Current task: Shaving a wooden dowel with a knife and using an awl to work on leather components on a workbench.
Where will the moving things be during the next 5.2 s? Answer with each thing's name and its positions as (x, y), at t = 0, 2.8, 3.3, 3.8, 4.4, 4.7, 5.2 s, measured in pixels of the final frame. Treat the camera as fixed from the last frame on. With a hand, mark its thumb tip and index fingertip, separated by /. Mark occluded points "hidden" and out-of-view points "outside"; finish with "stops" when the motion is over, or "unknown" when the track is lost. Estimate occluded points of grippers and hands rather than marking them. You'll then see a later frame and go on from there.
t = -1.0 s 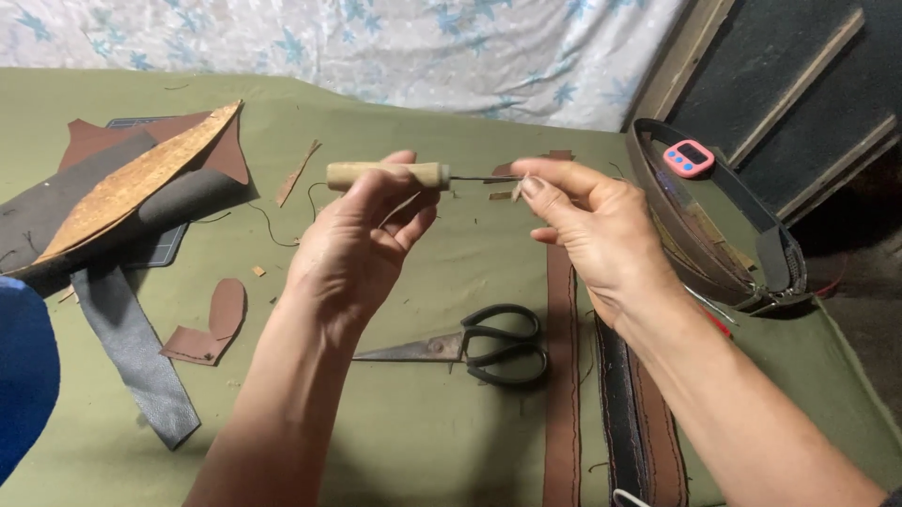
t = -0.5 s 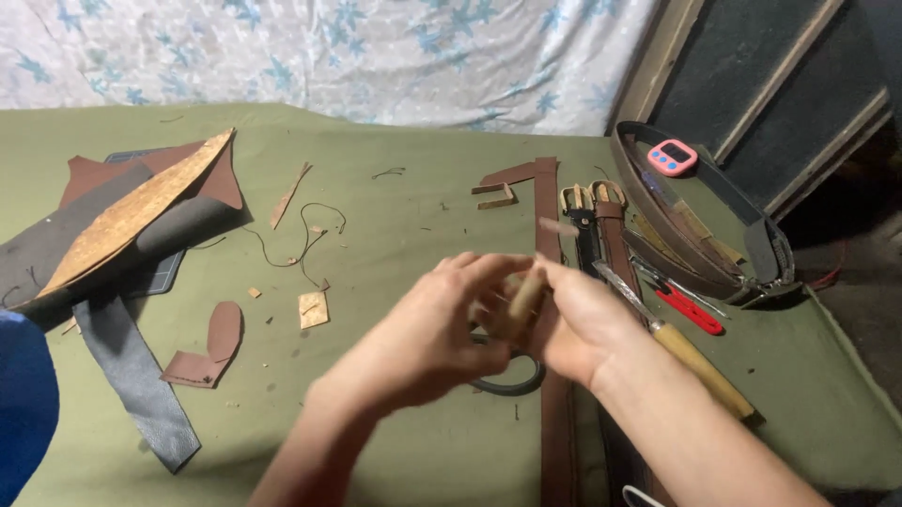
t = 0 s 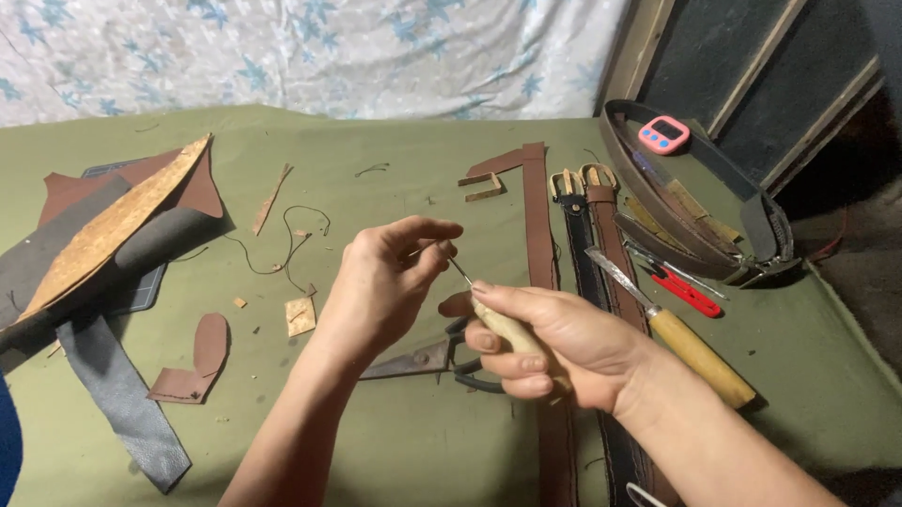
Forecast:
awl with pale wooden handle: (500, 321) (467, 310) (467, 310) (466, 310) (451, 264) (435, 234) (445, 247)
small thin wooden strip: (438, 248) (407, 287) (407, 286) (408, 287) (402, 253) (398, 230) (388, 179)
pink digital timer: (662, 135) hidden hidden (582, 130) stops
left hand: (445, 249)/(462, 227) (404, 282)/(410, 283) (404, 282)/(410, 281) (405, 282)/(410, 283) (417, 222)/(418, 215) (394, 175)/(397, 159) (376, 174)/(393, 172)

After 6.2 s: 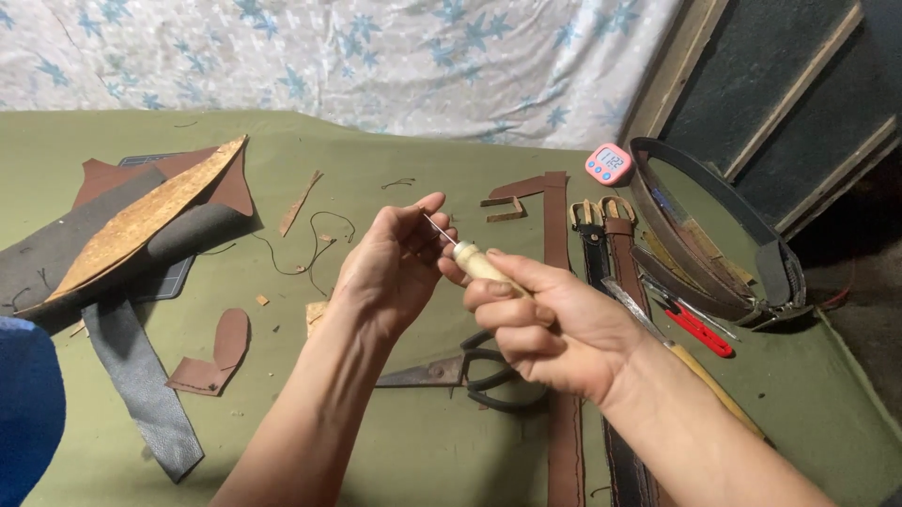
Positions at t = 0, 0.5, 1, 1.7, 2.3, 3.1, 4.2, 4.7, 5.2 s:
awl with pale wooden handle: (481, 269) (479, 274) (482, 270) (482, 285) (474, 286) (482, 295) (487, 299) (497, 323) (504, 306)
small thin wooden strip: (421, 211) (420, 213) (428, 227) (429, 231) (429, 248) (430, 258) (436, 254) (444, 252) (443, 238)
left hand: (417, 213)/(438, 200) (420, 222)/(425, 200) (419, 230)/(436, 219) (419, 236)/(435, 220) (421, 249)/(439, 234) (421, 266)/(438, 249) (432, 261)/(439, 238) (443, 263)/(448, 245) (441, 242)/(455, 251)
right hand: (480, 254)/(461, 270) (472, 287)/(468, 268) (491, 262)/(451, 270) (484, 273)/(454, 286) (476, 288)/(464, 299) (483, 287)/(451, 303) (488, 286)/(446, 301) (480, 288)/(461, 277) (493, 272)/(458, 267)

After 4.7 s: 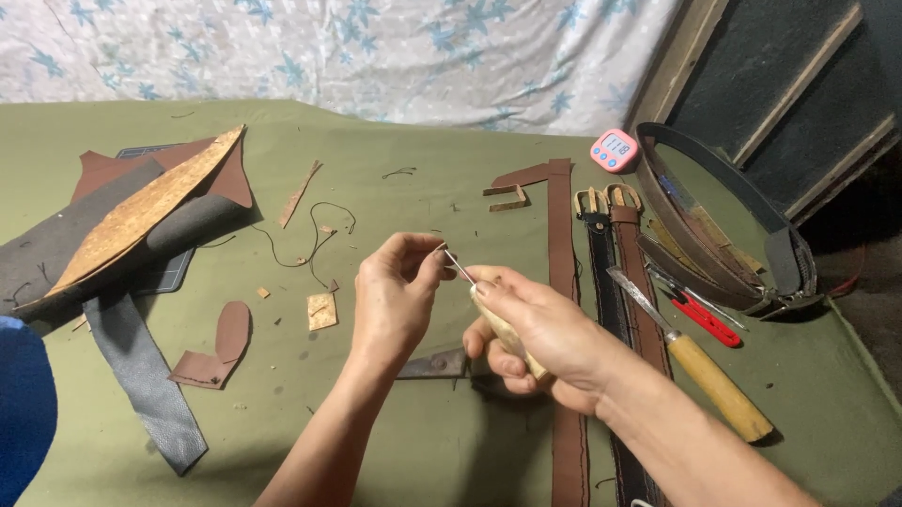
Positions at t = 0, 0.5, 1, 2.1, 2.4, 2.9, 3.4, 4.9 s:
awl with pale wooden handle: (496, 321) (502, 303) (497, 287) (515, 315) (498, 319) (497, 323) (498, 319) (416, 288)
small thin wooden strip: (441, 248) (440, 234) (433, 235) (461, 313) (458, 315) (458, 315) (458, 316) hidden
left hand: (440, 259)/(445, 241) (437, 238)/(452, 247) (421, 237)/(437, 238) (459, 319)/(459, 311) (446, 321)/(452, 313) (444, 320)/(450, 313) (443, 323)/(449, 315) (457, 293)/(394, 263)
right hand: (478, 286)/(459, 273) (491, 270)/(456, 264) (487, 289)/(462, 260) (520, 325)/(508, 310) (500, 326)/(491, 313) (503, 326)/(493, 315) (505, 320)/(495, 310) (398, 270)/(426, 249)

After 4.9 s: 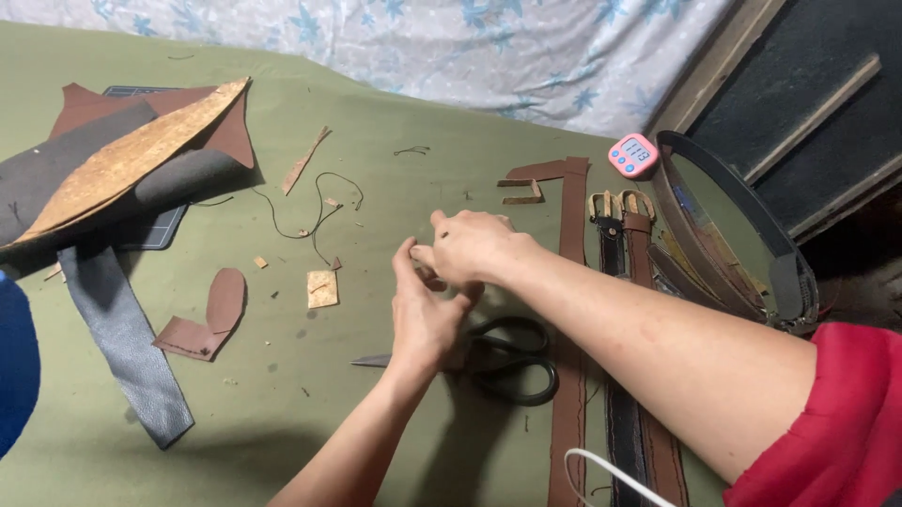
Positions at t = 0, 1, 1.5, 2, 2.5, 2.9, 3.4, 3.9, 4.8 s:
awl with pale wooden handle: (434, 273) (485, 249) (490, 255) (481, 255) (482, 257) (481, 259) (491, 261) stops
knife with yellow wooden handle: hidden (696, 367) (702, 359) (564, 293) (564, 268) (548, 286) (570, 235) (580, 258) (554, 302)
left hand: (480, 284)/(413, 245) (492, 271)/(478, 269) (492, 273)/(488, 281) (489, 266)/(479, 275) (488, 274)/(478, 278) (488, 275)/(482, 279) (495, 276)/(485, 286) stops
right hand: (419, 252)/(446, 233) (670, 342)/(678, 324) (713, 400)/(723, 387) (575, 339)/(575, 293) (573, 315)/(582, 265) (560, 333)/(570, 276) (575, 310)/(595, 242) (576, 328)/(610, 265) (560, 351)/(570, 294)

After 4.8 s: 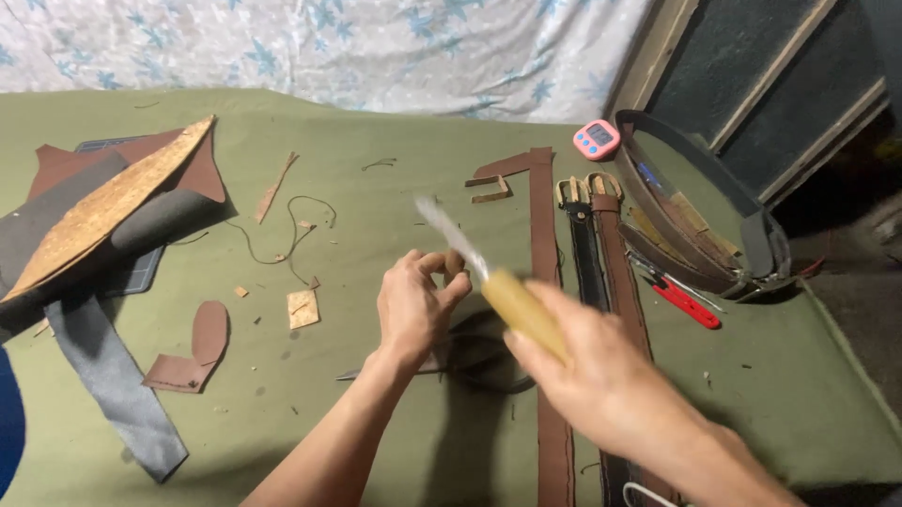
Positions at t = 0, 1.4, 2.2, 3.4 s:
awl with pale wooden handle: (454, 268) (457, 254) (519, 253) (495, 281)
small thin wooden strip: hidden hidden (436, 168) (442, 234)
knife with yellow wooden handle: (502, 290) (668, 304) (664, 283) (664, 283)
left hand: (461, 279)/(452, 291) (465, 267)/(465, 261) (419, 200)/(413, 175) (428, 242)/(453, 223)
right hand: (515, 336)/(523, 281) (659, 302)/(656, 288) (507, 258)/(491, 227) (487, 283)/(475, 278)

